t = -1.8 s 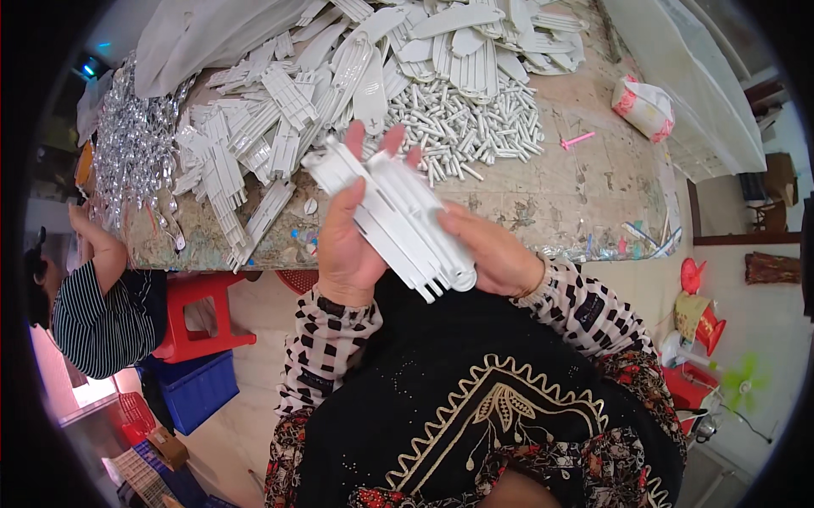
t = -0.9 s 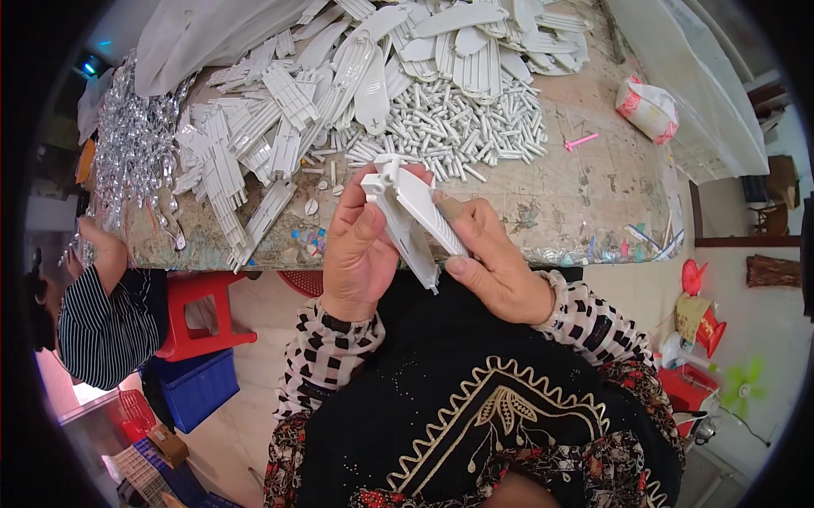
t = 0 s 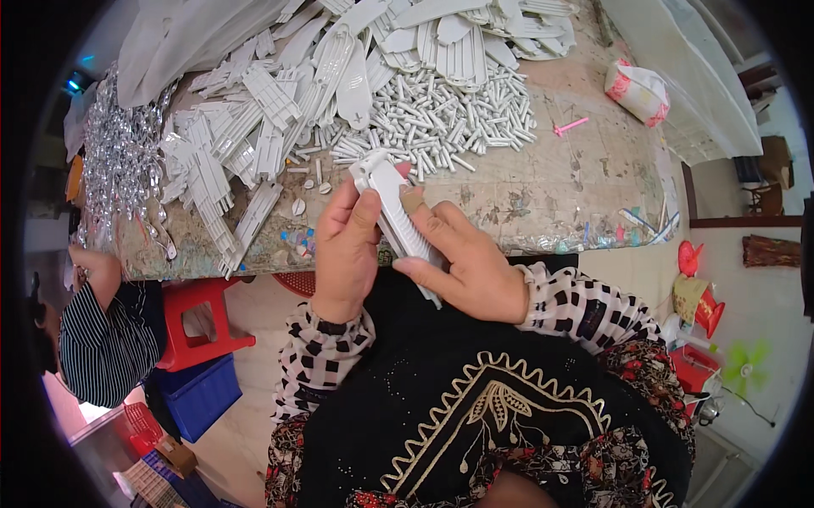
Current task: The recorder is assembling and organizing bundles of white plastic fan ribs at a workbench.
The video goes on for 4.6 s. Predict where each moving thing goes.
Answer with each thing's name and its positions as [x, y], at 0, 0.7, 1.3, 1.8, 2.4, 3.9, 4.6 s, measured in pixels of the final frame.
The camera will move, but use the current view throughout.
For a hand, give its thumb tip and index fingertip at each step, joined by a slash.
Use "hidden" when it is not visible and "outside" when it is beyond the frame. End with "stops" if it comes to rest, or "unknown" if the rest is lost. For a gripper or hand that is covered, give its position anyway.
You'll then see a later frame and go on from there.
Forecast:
white slotted plastic piece with prongs: [392, 236] [403, 277] [363, 262] [341, 241] [340, 237] [535, 179] [762, 184]
white rounded plastic cover: [402, 210] [401, 264] [353, 253] [333, 235] [335, 230] [542, 186] [762, 184]
small white plastic pin: hidden hidden [379, 191] [354, 202] [340, 220] hidden hidden
left hand: [374, 193]/[379, 158] [419, 289]/[406, 206] [364, 271]/[358, 261] [334, 260]/[319, 255] [336, 251]/[322, 244] [534, 155]/[531, 142] [551, 185]/[556, 193]
right hand: [408, 270]/[403, 197] [428, 272]/[421, 247] [390, 200]/[384, 188] [363, 213]/[353, 192] [349, 219]/[341, 206] [553, 239]/[535, 230] [739, 212]/[729, 217]

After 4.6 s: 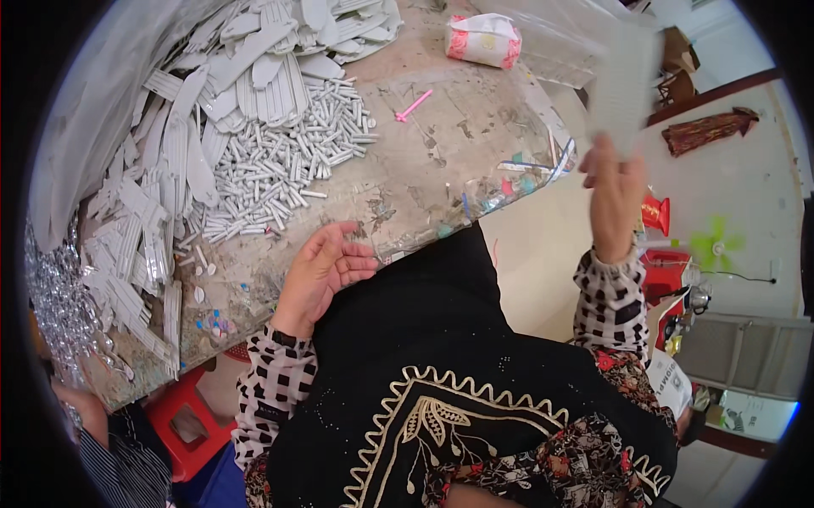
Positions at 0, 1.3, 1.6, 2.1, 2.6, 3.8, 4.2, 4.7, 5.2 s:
white rounded plastic cover: [251, 52] [251, 52] [232, 71] [216, 93] [295, 287] [324, 277] [304, 269] [311, 253] [303, 260]
white slotted plastic piece with prongs: hidden hidden hidden hidden hidden [86, 355] [218, 364] [224, 343] [215, 334]
left hand: [333, 228]/[356, 227] [276, 279]/[303, 258] [259, 291]/[288, 268] [254, 317]/[280, 293] [195, 320]/[201, 307] [94, 361]/[72, 359] [166, 316]/[157, 297] [170, 305]/[196, 278] [170, 320]/[187, 269]
right hand: [600, 137]/[591, 148] [290, 51]/[297, 54] [214, 58]/[208, 35] [170, 123]/[174, 113] [236, 349]/[232, 340] [268, 318]/[264, 338] [248, 366]/[236, 322] [256, 351]/[250, 283] [266, 359]/[243, 285]

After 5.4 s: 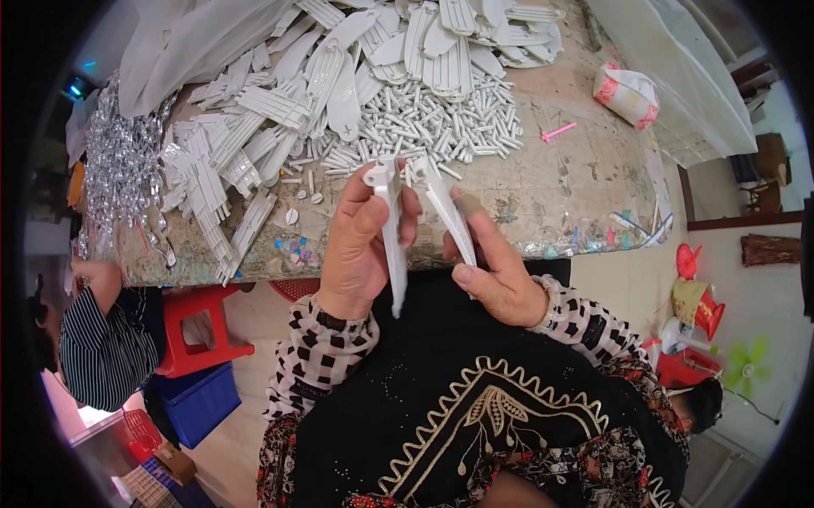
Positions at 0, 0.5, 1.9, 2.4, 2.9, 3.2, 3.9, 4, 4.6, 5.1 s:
white rounded plastic cover: [449, 213] [452, 230] [428, 210] [443, 243] [438, 239] [397, 236] [392, 221] [395, 221] [388, 221] [398, 226]
white slotted plastic piece with prongs: [392, 235] [377, 253] [412, 210] [445, 255] [435, 261] [403, 246] [397, 229] [398, 229] [392, 230] [402, 233]
small white plastic pin: hidden [451, 170] [451, 170] [451, 170] [451, 170] [442, 170] [415, 193] [419, 192] [405, 206] [416, 216]
left hand: [371, 198]/[391, 161] [380, 203]/[385, 173] [439, 192]/[422, 149] [453, 269]/[442, 181] [440, 275]/[434, 243] [402, 264]/[392, 251] [382, 246]/[369, 240] [384, 246]/[371, 240] [378, 245]/[365, 240] [387, 253]/[375, 246]
right hand: [452, 275]/[455, 191] [456, 278]/[456, 197] [437, 270]/[437, 201] [473, 252]/[463, 227] [469, 244]/[466, 232] [451, 188]/[452, 178] [421, 200]/[412, 178] [419, 202]/[410, 182] [409, 213]/[403, 197] [397, 178]/[396, 178]

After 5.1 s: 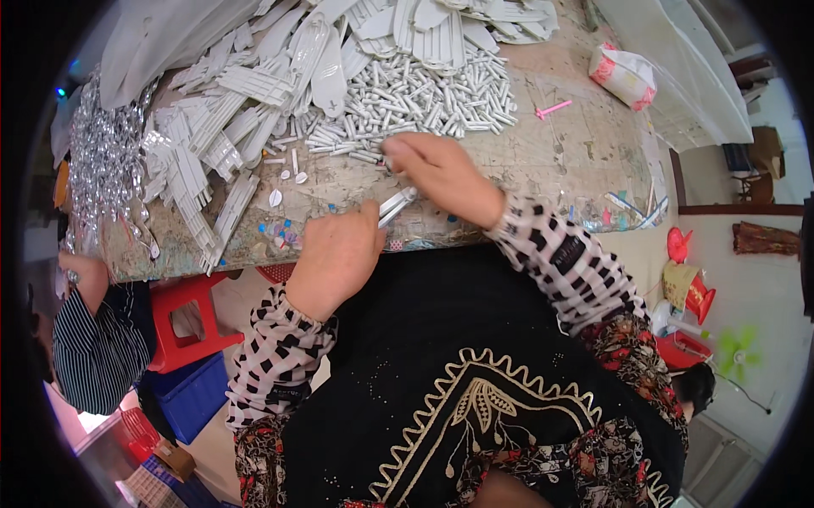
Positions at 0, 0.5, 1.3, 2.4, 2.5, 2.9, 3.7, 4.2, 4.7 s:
white rounded plastic cover: [392, 202] [397, 195] [577, 178] [651, 162] [615, 158] hidden hidden hidden hidden
white slotted plastic piece with prongs: [396, 210] [402, 204] [575, 177] [655, 164] [615, 158] hidden hidden hidden hidden
white rounded plastic cover: hidden hidden outside outside outside outside outside [413, 111] [391, 236]
left hand: [380, 231]/[366, 223] [393, 218]/[380, 208] [557, 183]/[542, 170] [502, 184]/[508, 183] [497, 175]/[509, 173] [469, 157]/[496, 159] [433, 181]/[470, 177] [347, 209]/[389, 181] [342, 231]/[357, 240]
right hand: [392, 149]/[390, 150] [375, 145]/[379, 152] [585, 224]/[581, 206] [643, 191]/[646, 195] [629, 207]/[621, 207] unknown

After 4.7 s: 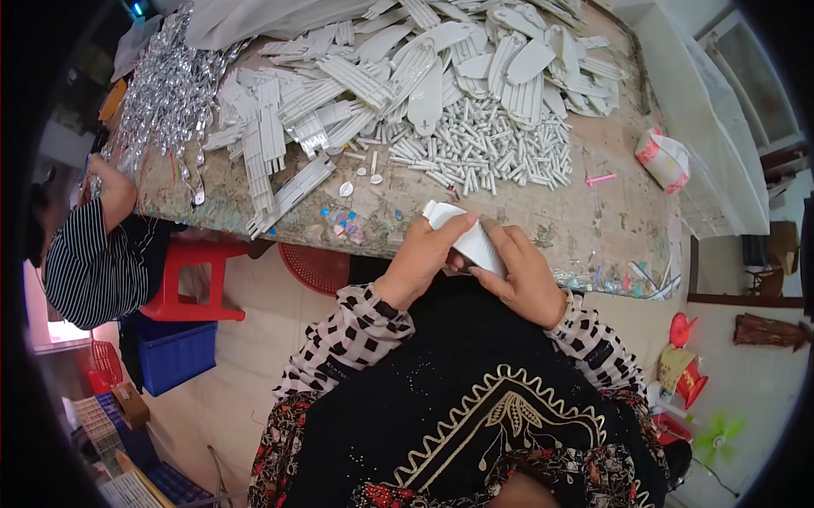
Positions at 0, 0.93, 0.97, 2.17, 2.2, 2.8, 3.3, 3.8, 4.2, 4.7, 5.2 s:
white rounded plastic cover: [468, 239] [522, 207] [529, 211] [511, 209] [511, 209] [531, 225] [501, 205] [511, 247] [479, 242] [400, 207] [408, 204]
white slotted plastic piece with prongs: [298, 189] [343, 210] [346, 210] [457, 233] [457, 234] [461, 240] [453, 217] [486, 277] [460, 273] [394, 227] [405, 226]
small white plastic pin: hidden hidden hidden hidden hidden hidden hidden [462, 161] [462, 161] [451, 164] [439, 167]
left hand: [462, 212]/[467, 224] [375, 184]/[377, 163] [379, 182]/[387, 162] [521, 176]/[516, 143] [524, 178]/[517, 144] [544, 196]/[540, 157] [553, 192]/[539, 155] [537, 256]/[548, 182] [492, 258]/[491, 231] [419, 218]/[406, 215] [404, 217]/[395, 210]
right hand: [480, 274]/[490, 222] [533, 231]/[536, 201] [539, 229]/[538, 200] [540, 252]/[548, 192] [541, 253]/[548, 193] [574, 268]/[574, 203] [528, 261]/[538, 202] [559, 243]/[555, 223] [517, 236]/[514, 221] [450, 175]/[445, 164] [440, 174]/[439, 163]

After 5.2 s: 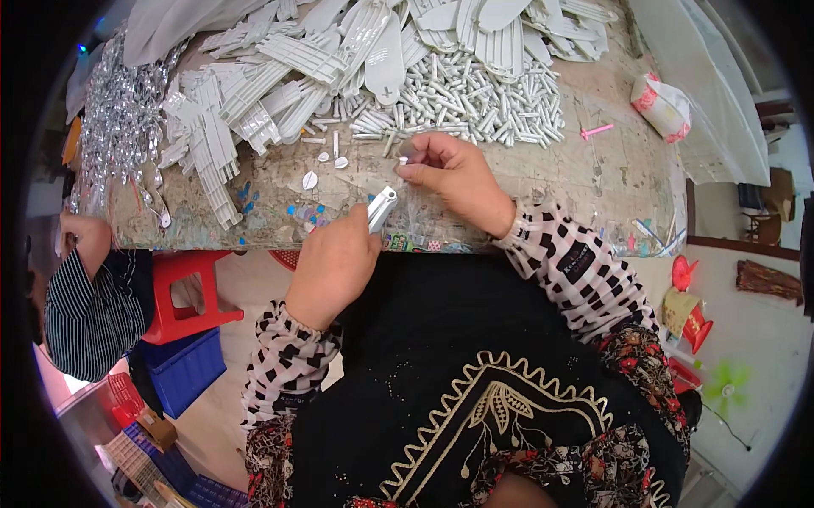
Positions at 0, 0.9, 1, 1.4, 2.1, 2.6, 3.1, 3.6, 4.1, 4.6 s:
white rounded plastic cover: [376, 203] [392, 202] [389, 208] [406, 219] [657, 226] [778, 255] [715, 228] [706, 229] hidden hidden
white slotted plastic piece with prongs: [383, 212] [398, 209] [394, 215] [411, 226] [655, 221] [778, 255] [715, 228] [706, 229] hidden hidden
small white plastic pin: [403, 161] [402, 189] hidden hidden hidden hidden hidden hidden hidden hidden
left hand: [369, 234]/[357, 227] [381, 234]/[368, 225] [381, 236]/[368, 229] [399, 239]/[386, 231] [643, 189]/[625, 160] [594, 211]/[588, 213] [590, 195]/[600, 207] [597, 194]/[604, 199] [589, 217]/[598, 212] [507, 235]/[529, 233]
right hand: [405, 173]/[402, 158] [389, 148]/[392, 150] [357, 149]/[367, 160] [371, 174]/[377, 176] [630, 272]/[595, 254] [742, 276]/[734, 266] [705, 260]/[704, 259] [690, 260]/[671, 265] [766, 142]/[733, 119] [468, 136]/[463, 116]

